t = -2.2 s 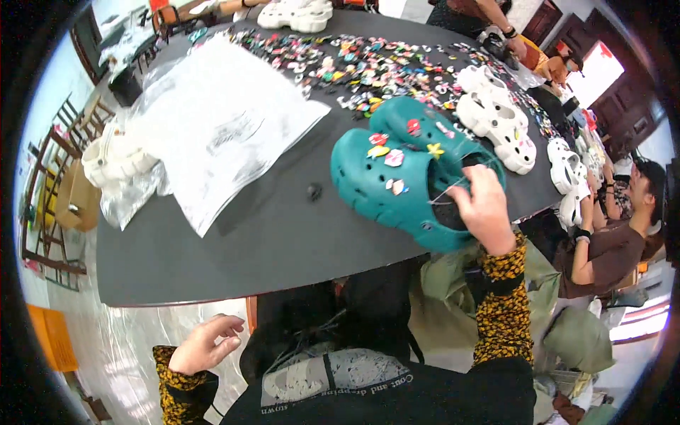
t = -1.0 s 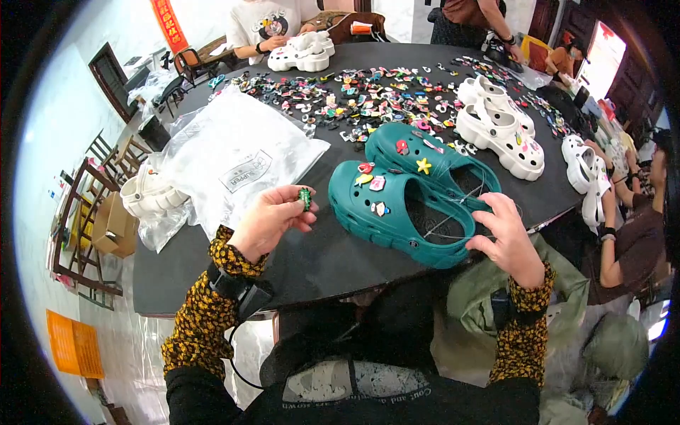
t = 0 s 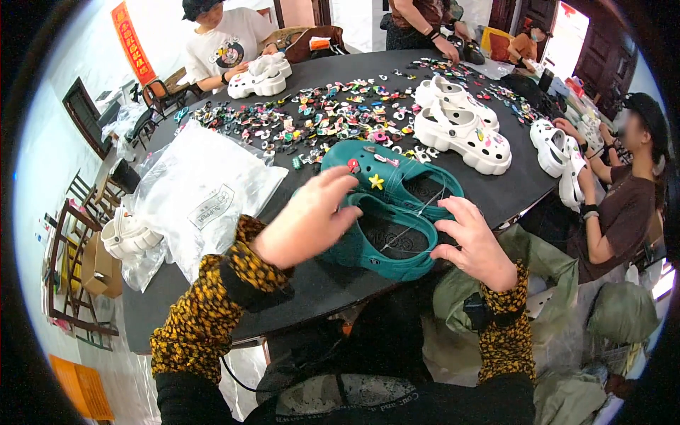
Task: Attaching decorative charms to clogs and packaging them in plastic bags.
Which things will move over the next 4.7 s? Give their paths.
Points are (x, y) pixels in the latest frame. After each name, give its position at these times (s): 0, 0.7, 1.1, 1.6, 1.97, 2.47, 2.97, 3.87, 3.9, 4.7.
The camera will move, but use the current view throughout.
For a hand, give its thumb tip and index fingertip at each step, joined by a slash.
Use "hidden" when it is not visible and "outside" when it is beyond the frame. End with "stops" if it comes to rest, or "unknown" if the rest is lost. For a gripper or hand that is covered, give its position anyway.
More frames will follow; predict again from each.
teal clog with letter L charm: (393, 176) (392, 175) (390, 177) (342, 214) (306, 254) (303, 258) (303, 258) (298, 258) (295, 262) (276, 272)
teal clog with yellow flip-flop charm: (372, 234) (369, 238) (363, 245) (271, 228) (250, 227) (253, 208) (244, 212) stops
red and gray charm: (353, 166) (353, 165) (347, 161) (308, 153) (292, 200) (300, 203) (300, 203) (306, 204) (305, 208) (292, 221)
yellow star charm: (376, 182) hidden hidden (304, 179) (293, 197) (279, 221) (278, 221) (275, 220) (272, 223) (261, 228)
gray fan-shaped charm: hidden hidden hidden (347, 157) (324, 213) (329, 223) (329, 223) (330, 238) (327, 243) (305, 254)
red heart-shaped charm: hidden hidden hidden (265, 158) (274, 175) (272, 179) (271, 185) stops
left hand: (352, 211)/(351, 182) (361, 203)/(360, 200) (354, 205)/(356, 198) (256, 199)/(275, 184) (238, 209)/(256, 198) (262, 246)/(252, 231) (279, 260)/(284, 225) (262, 250)/(259, 240) (258, 251)/(257, 240) (241, 269)/(236, 245)
right hand: (435, 254)/(440, 228) (454, 181)/(457, 173) (440, 183)/(440, 179) (393, 242)/(383, 234) (310, 330)/(294, 310) (305, 347)/(289, 340) (340, 310)/(329, 305) (374, 271)/(365, 266) (375, 270)/(366, 265) (320, 257)/(309, 238)

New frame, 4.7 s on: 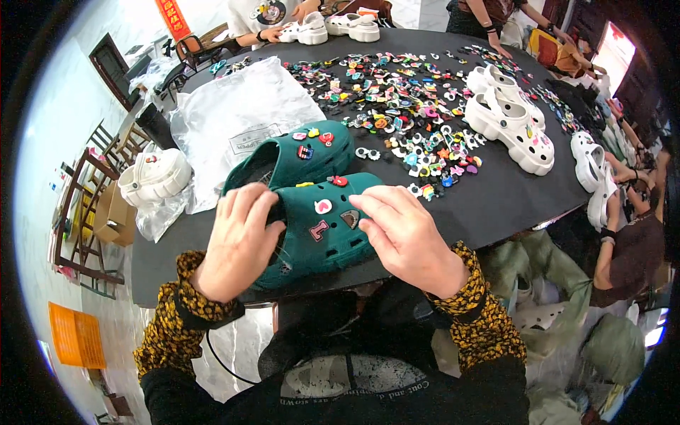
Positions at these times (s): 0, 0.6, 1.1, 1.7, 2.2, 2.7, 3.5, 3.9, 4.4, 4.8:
teal clog with letter L charm: (313, 234) (313, 234) (315, 233) (315, 234) (317, 234) (311, 242) (311, 240) (316, 233) (313, 238) (315, 254)
yellow star charm: (305, 185) (304, 184) (306, 188) (306, 188) (306, 188) (309, 198) (308, 194) (309, 190) (305, 199) hidden
gray fan-shaped charm: (350, 219) (351, 219) (350, 223) (350, 223) (350, 223) (360, 237) (356, 231) (355, 228) (355, 238) hidden
left hand: (274, 226)/(274, 200) (297, 215)/(309, 210) (312, 194)/(323, 198) (311, 197)/(322, 200) (312, 198)/(325, 202) (322, 222)/(335, 218) (318, 213)/(333, 215) (303, 194)/(323, 207) (294, 207)/(307, 232) (302, 229)/(306, 241)
right hand: (366, 225)/(359, 202) (357, 195)/(345, 177) (351, 186)/(335, 170) (354, 190)/(336, 171) (353, 190)/(338, 172) (326, 169)/(325, 164) (321, 174)/(328, 170) (366, 129)/(366, 129) (338, 139)/(332, 143) (279, 193)/(281, 192)

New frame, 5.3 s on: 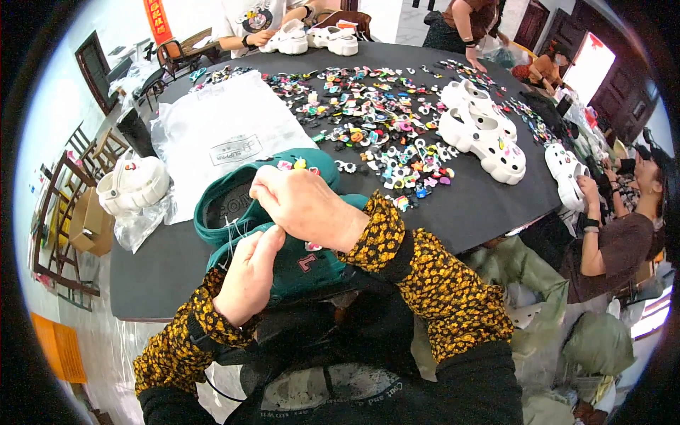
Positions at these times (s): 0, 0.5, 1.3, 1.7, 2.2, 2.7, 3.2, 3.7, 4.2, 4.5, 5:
teal clog with letter L charm: (295, 260) (297, 257) (303, 243) (300, 246) (297, 249) (298, 249) (300, 250) (300, 246) (302, 245) (287, 269) (287, 269)
teal clog with yellow flip-flop charm: (253, 191) (253, 191) (253, 191) (253, 191) (253, 191) (253, 191) (253, 191) (253, 191) (253, 191) (253, 191) (268, 185)
left hand: (279, 232)/(282, 252) (273, 223)/(290, 225) (288, 211)/(298, 225) (284, 203)/(298, 213) (283, 202)/(285, 219) (283, 203)/(284, 220) (284, 203)/(284, 221) (285, 201)/(284, 221) (277, 222)/(286, 225) (235, 186)/(240, 187) (267, 185)/(266, 193)
right hand: (257, 191)/(262, 191) (258, 183)/(264, 176) (381, 130)/(378, 132) (330, 229)/(327, 216) (315, 229)/(315, 216) (314, 233)/(315, 218) (320, 231)/(319, 220) (321, 240)/(318, 227) (377, 150)/(375, 148) (386, 142)/(383, 144) (340, 196)/(340, 200)

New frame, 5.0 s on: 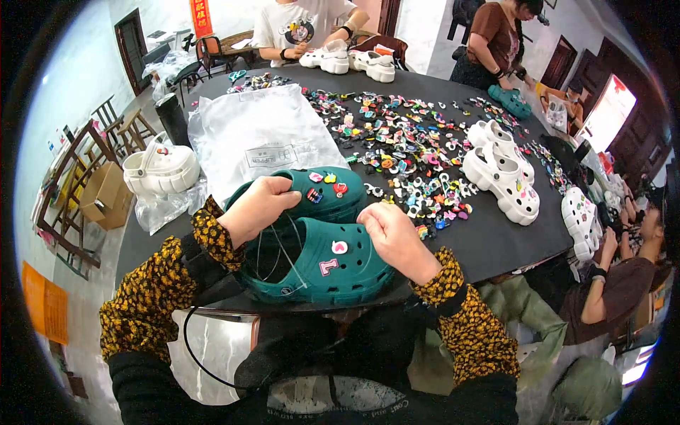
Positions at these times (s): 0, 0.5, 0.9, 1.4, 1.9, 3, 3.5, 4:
teal clog with yellow flip-flop charm: (301, 195) (318, 189) (316, 205) (313, 209) (313, 211) (310, 209) (313, 207) (316, 207)
pink and white charm: (316, 176) (338, 169) (345, 203) (339, 203) hidden hidden hidden hidden
red heart-shaped charm: (340, 189) (371, 191) (369, 223) hidden hidden hidden hidden hidden
black, blue and red charm: (314, 195) (331, 202) (335, 229) (335, 227) stops
white and blue cartoon charm: hidden (319, 152) (327, 181) (323, 183) hidden (321, 181) stops
left hand: (299, 196)/(296, 203) (308, 203)/(318, 194) (316, 229)/(310, 228) (316, 229)/(300, 231) stops
right hand: (366, 216)/(365, 220) (352, 247)/(350, 240) (390, 202)/(387, 198) (341, 192)/(338, 185) (320, 187)/(324, 183) (345, 189)/(347, 185) (328, 189)/(333, 185) (327, 191)/(336, 189)

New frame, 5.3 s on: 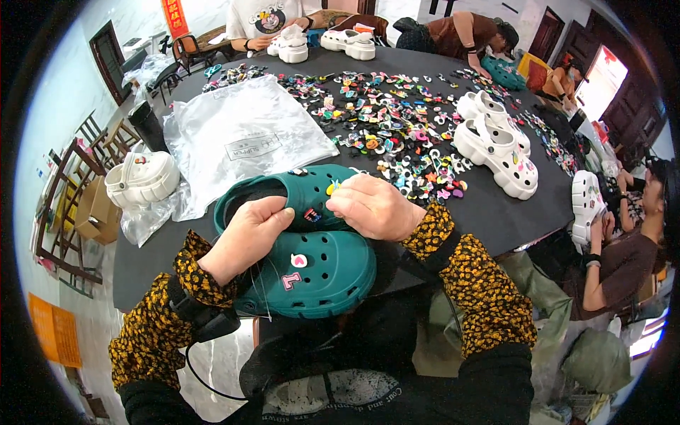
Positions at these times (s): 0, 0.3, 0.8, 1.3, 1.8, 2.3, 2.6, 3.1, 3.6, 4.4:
left hand: (292, 214)/(288, 223) (294, 216)/(282, 225) (294, 217)/(283, 225) (292, 220)/(280, 228) (291, 209)/(281, 221) (293, 210)/(287, 224) (290, 211)/(292, 219) (293, 201)/(298, 208) (295, 202)/(297, 213) (300, 198)/(300, 205)
right hand: (340, 214)/(334, 205) (326, 214)/(325, 211) (323, 215)/(322, 207) (319, 215)/(324, 211) (316, 214)/(319, 205) (376, 136)/(378, 132) (323, 194)/(330, 181) (306, 219)/(319, 203) (307, 221)/(317, 210) (326, 223)/(328, 217)

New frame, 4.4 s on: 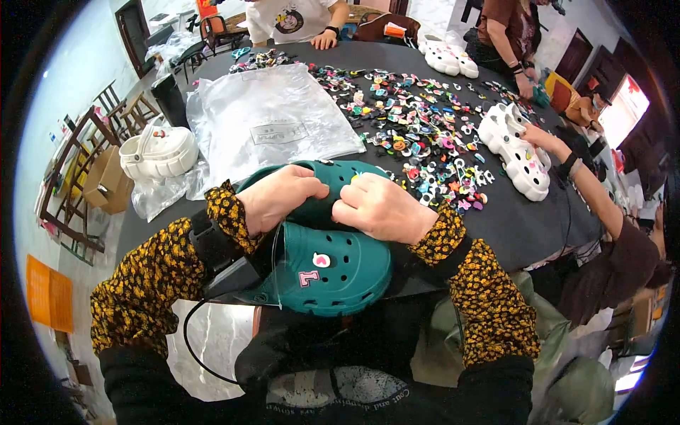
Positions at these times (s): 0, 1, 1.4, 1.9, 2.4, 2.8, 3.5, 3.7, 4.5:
teal clog with yellow flip-flop charm: (319, 193) (322, 196) (316, 184) (306, 185) (308, 191) stops
white and blue cartoon charm: (324, 161) (329, 165) (324, 163) (315, 172) (313, 167) (313, 168) (314, 169) (314, 169) hidden
left hand: (323, 191)/(322, 198) (323, 187)/(322, 198) (317, 194)/(315, 201) (319, 200)/(326, 200) (311, 177)/(310, 178) (312, 182)/(306, 183) (314, 181)/(307, 185) (315, 181)/(307, 184) (309, 179)/(315, 178)
right hand: (348, 219)/(351, 214) (406, 167)/(409, 163) (371, 166)/(371, 158) (324, 177)/(327, 166) (328, 178)/(332, 171) (323, 174)/(330, 170) (321, 171)/(329, 163) (322, 183)/(331, 168) (316, 169)/(325, 163)

